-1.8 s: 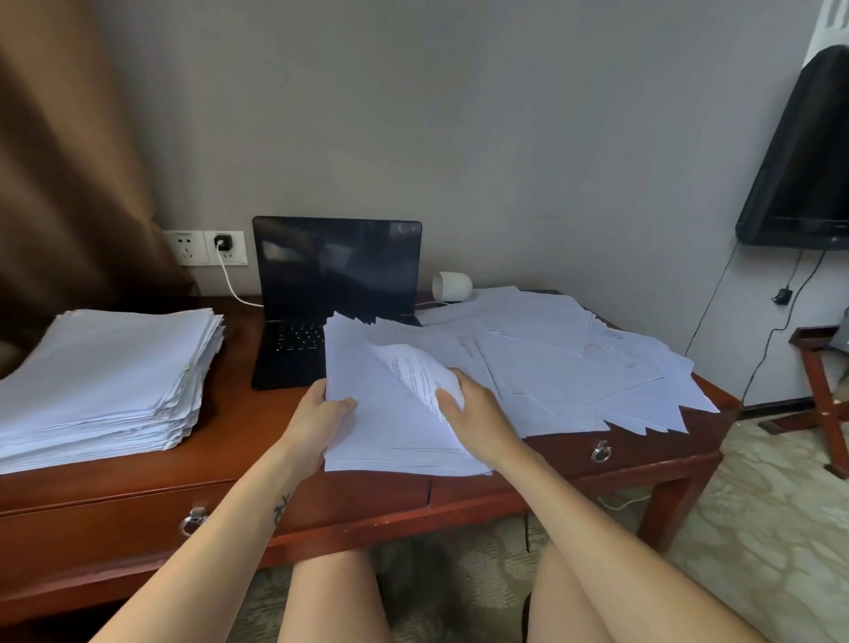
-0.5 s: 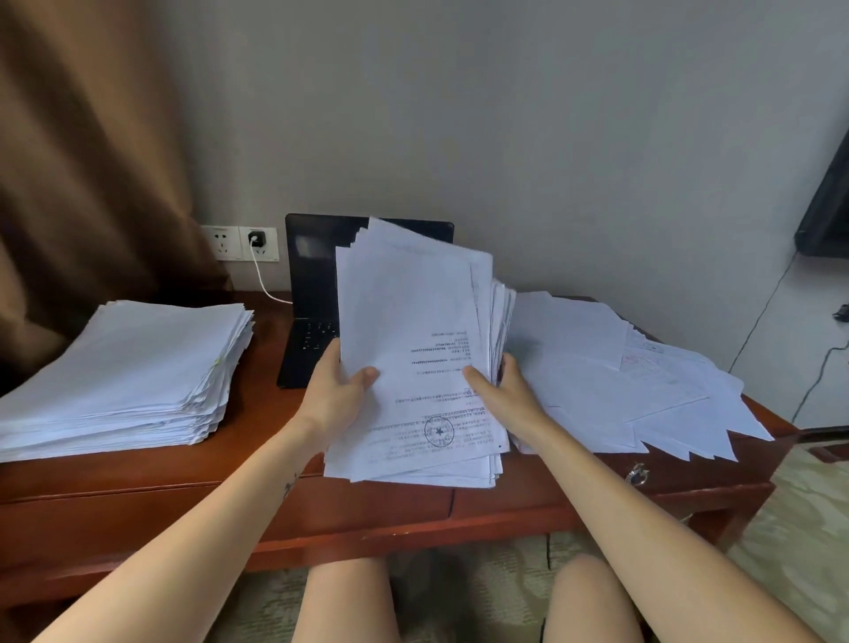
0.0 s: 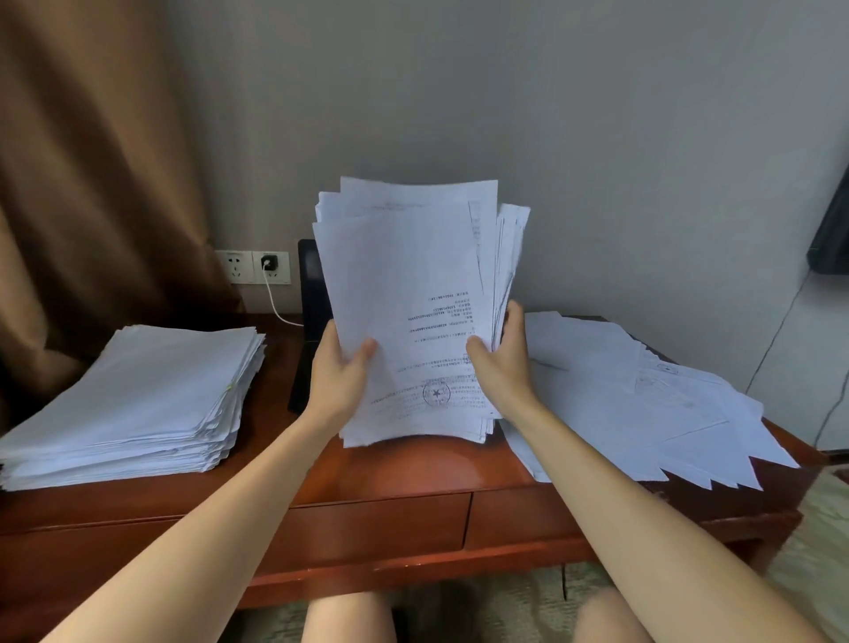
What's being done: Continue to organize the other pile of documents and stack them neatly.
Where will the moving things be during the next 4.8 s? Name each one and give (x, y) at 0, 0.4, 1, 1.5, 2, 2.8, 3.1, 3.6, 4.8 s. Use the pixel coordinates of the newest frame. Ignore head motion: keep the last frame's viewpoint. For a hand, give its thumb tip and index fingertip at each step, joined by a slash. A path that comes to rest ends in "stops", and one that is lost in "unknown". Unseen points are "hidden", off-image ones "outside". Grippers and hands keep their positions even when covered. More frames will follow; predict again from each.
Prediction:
thick stack of stamped documents: (417, 313) (414, 338) (422, 344) (430, 340) (430, 344) (360, 345) (263, 347) (179, 359) (164, 376)
left hand: (371, 338)/(360, 315) (368, 334)/(353, 316) (361, 314)/(341, 293) (378, 311)/(361, 293) (373, 321)/(355, 298) (294, 337)/(296, 332) (176, 337)/(180, 337) (104, 343)/(91, 343) (42, 396)/(64, 402)
right hand: (480, 345)/(485, 311) (478, 352)/(488, 328) (477, 356)/(493, 328) (487, 351)/(500, 332) (483, 354)/(491, 335) (410, 348)/(407, 335) (311, 338)/(307, 330) (217, 340)/(221, 340) (207, 384)/(207, 394)

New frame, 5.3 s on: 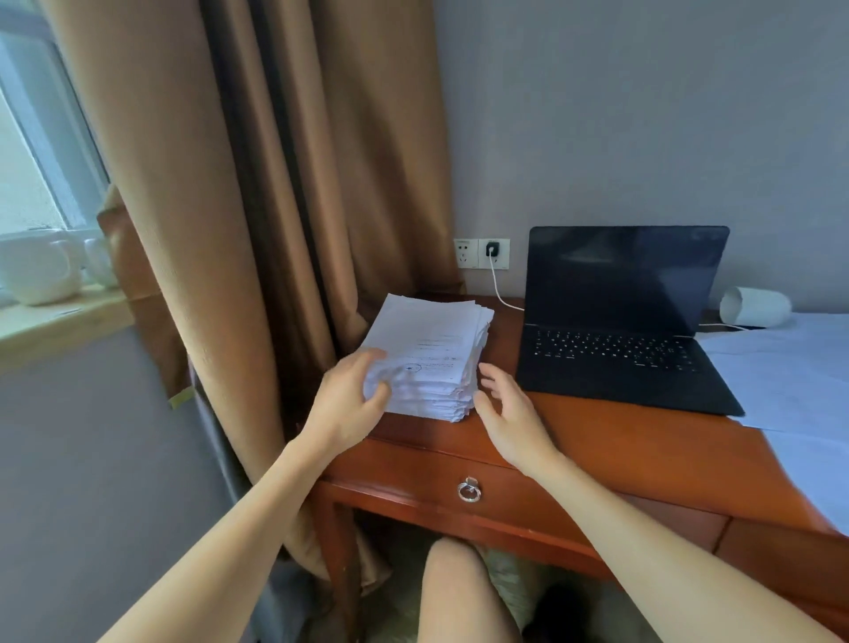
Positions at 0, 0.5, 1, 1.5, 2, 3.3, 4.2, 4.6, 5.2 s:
left hand: (382, 384)/(384, 357) (567, 415)/(572, 386) (753, 433)/(763, 416) outside (845, 444)/(842, 378) (846, 447)/(841, 440) outside/(820, 415) outside/(823, 368) (757, 374)/(755, 380)
right hand: (477, 390)/(477, 364) (707, 446)/(684, 413) outside outside outside outside outside outside outside

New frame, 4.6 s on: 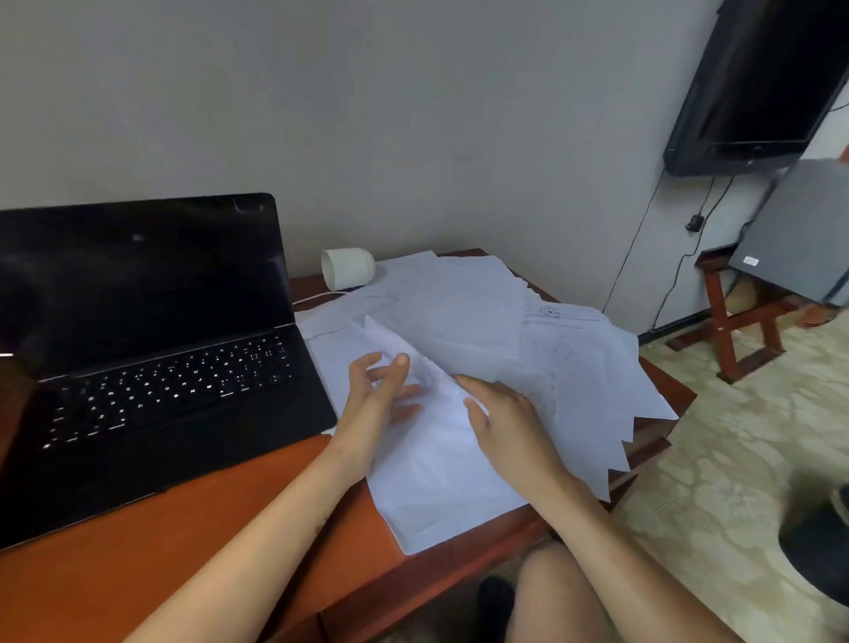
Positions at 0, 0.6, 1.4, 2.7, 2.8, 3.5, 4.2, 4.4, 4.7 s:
bundle of white papers: (444, 365) (412, 384) (387, 389) (404, 412) (400, 409) (389, 402) (375, 392) (381, 392) (390, 394)
blank white sheet: (462, 302) (462, 302) (462, 302) (462, 302) (462, 302) (444, 298) (428, 291) (422, 298) (426, 307)
left hand: (412, 354)/(385, 350) (340, 370)/(340, 378) (326, 381)/(324, 359) (359, 397)/(354, 370) (355, 399)/(350, 374) (337, 389)/(331, 366) (320, 388)/(330, 369) (323, 397)/(345, 377) (334, 388)/(352, 371)
right hand: (470, 401)/(449, 371) (468, 477)/(463, 414) (548, 429)/(530, 404) (487, 422)/(459, 403) (480, 386)/(460, 367) (453, 348)/(450, 325) (494, 347)/(485, 342) (499, 329)/(497, 334) (508, 332)/(503, 335)

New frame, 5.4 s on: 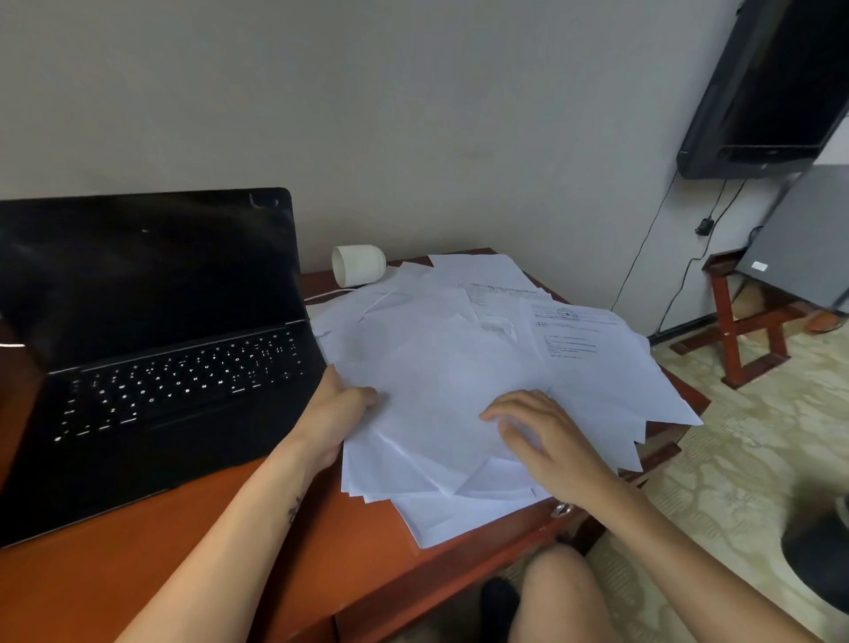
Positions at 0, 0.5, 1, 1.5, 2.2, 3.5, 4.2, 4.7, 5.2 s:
bundle of white papers: (418, 418) (435, 413) (431, 408) (432, 403) (424, 394) (465, 268) (450, 284) (435, 351) (434, 382)
left hand: (376, 404)/(381, 368) (369, 371)/(377, 369) (379, 399)/(370, 374) (377, 386)/(370, 374) (364, 388)/(372, 356) (412, 250)/(394, 237) (390, 259)/(375, 252) (373, 346)/(385, 319) (375, 368)/(380, 349)
right hand: (500, 419)/(481, 416) (499, 431)/(505, 375) (477, 395)/(493, 362) (502, 392)/(500, 375) (500, 380)/(503, 353) (526, 280)/(531, 248) (514, 299)/(516, 274) (510, 356)/(495, 343) (576, 395)/(590, 370)

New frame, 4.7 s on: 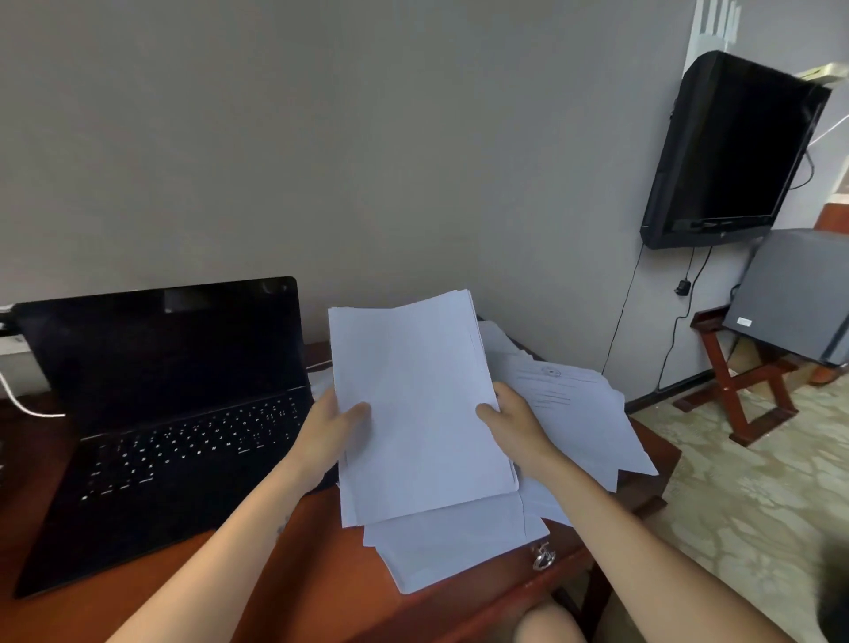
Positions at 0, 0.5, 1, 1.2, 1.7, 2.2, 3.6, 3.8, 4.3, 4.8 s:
bundle of white papers: (417, 408) (419, 439) (440, 437) (441, 437) (444, 444) (453, 458) (449, 451) stops
printed sheet with round stamp: (577, 414) (577, 414) (555, 420) (563, 424) (634, 421) (508, 433) (440, 436) stops
printed pages with black seal: hidden hidden hidden hidden (587, 403) (587, 403) (546, 400) (550, 399) (554, 405) (578, 404)
left hand: (363, 406)/(372, 382) (365, 426)/(370, 410) (391, 423)/(393, 412) (393, 420)/(393, 408) (397, 426)/(395, 413) (412, 427)/(413, 426) (399, 436)/(395, 413) stops
right hand: (483, 411)/(470, 401) (550, 447)/(564, 425) (598, 450)/(647, 443) (613, 456)/(657, 446) (665, 494)/(662, 483) (575, 472)/(576, 460) (571, 431)/(597, 407) (571, 423)/(602, 401) (580, 441)/(622, 410) (624, 439)/(623, 427)

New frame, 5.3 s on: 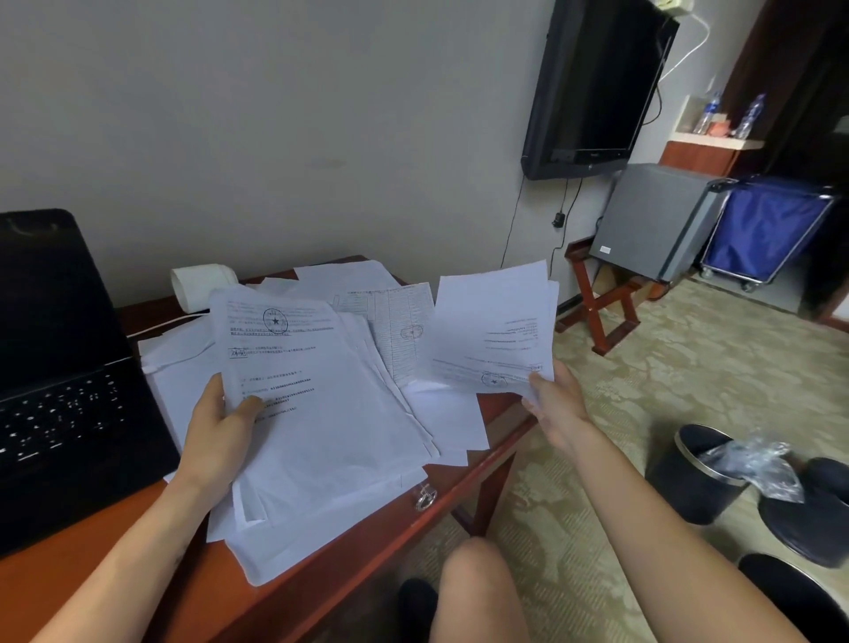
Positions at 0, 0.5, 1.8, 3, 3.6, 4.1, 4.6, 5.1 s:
bundle of white papers: (316, 400) (336, 407) (275, 381) (120, 397) (105, 425) (73, 438) (138, 440) (192, 445)
printed sheet with round stamp: (308, 387) (330, 393) hidden hidden hidden hidden hidden hidden
printed pages with black seal: (494, 331) (503, 341) (236, 340) (64, 404) (20, 463) outside (57, 518) (118, 535)
table sheets with red stamp: (391, 331) (391, 331) (352, 333) (289, 429) (234, 492) (231, 514) (311, 586) (416, 488)
left hand: (255, 400)/(255, 373) (281, 410)/(288, 380) (212, 392)/(213, 360) (53, 450)/(28, 406) (18, 484)/(1, 438) outside (63, 497)/(41, 449) (118, 491)/(112, 435)
right hand: (533, 373)/(530, 355) (544, 394)/(536, 373) (387, 374)/(444, 348) (400, 399)/(410, 372) (298, 437)/(367, 390) (367, 420)/(369, 404) (424, 434)/(421, 425) (500, 400)/(484, 383)

